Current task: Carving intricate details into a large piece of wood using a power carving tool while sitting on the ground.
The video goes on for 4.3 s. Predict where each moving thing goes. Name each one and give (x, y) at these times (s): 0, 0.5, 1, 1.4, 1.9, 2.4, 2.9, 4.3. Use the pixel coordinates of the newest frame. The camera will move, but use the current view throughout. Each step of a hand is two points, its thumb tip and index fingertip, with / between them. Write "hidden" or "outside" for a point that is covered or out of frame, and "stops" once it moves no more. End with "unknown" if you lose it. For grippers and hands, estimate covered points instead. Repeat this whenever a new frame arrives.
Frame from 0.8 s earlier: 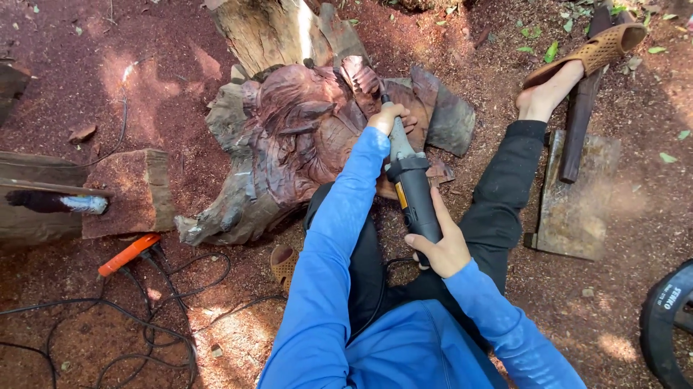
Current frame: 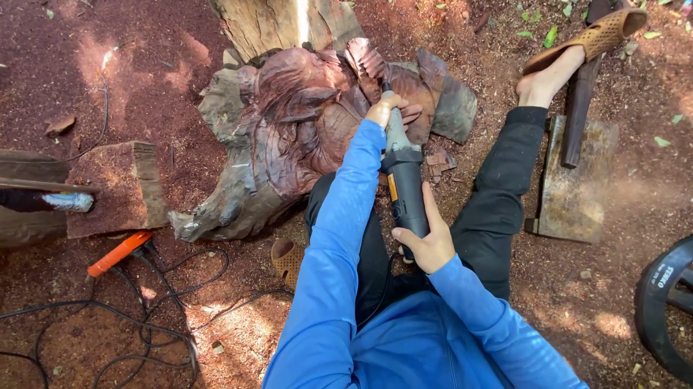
black and gray power carving tool: (403, 173) (396, 165) (397, 163) (399, 166) (398, 165) (400, 168) (408, 174) (458, 159)
left hand: (407, 101)/(407, 99) (398, 100)/(400, 100) (383, 95)/(383, 98) (380, 99)/(378, 100) (383, 98)/(383, 98) (396, 101)/(396, 102) (403, 105)/(406, 103) (415, 104)/(417, 109)
right hand: (396, 230)/(427, 184) (392, 228)/(420, 185) (407, 221)/(425, 175) (418, 222)/(430, 173) (412, 225)/(428, 177) (404, 227)/(426, 180) (406, 233)/(431, 182) (490, 210)/(486, 158)

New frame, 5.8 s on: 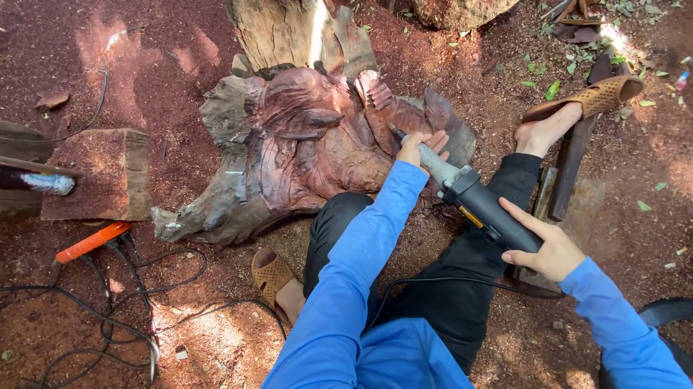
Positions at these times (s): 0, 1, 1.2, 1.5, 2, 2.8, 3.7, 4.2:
black and gray power carving tool: (470, 196) (445, 207) (447, 208) (449, 211) (453, 210) (466, 237) (390, 211) (417, 243)
left hand: (424, 137)/(424, 133) (422, 138)/(419, 143) (425, 139)/(421, 144) (424, 143)/(421, 148) (426, 146)/(435, 141) (437, 167)/(440, 168) (388, 143)/(370, 148) (392, 169)/(400, 167)
right hand: (511, 263)/(501, 201) (459, 269)/(472, 218) (460, 270)/(473, 219) (464, 272)/(475, 220) (470, 275)/(479, 223) (484, 318)/(493, 258) (398, 276)/(414, 221) (444, 317)/(447, 250)

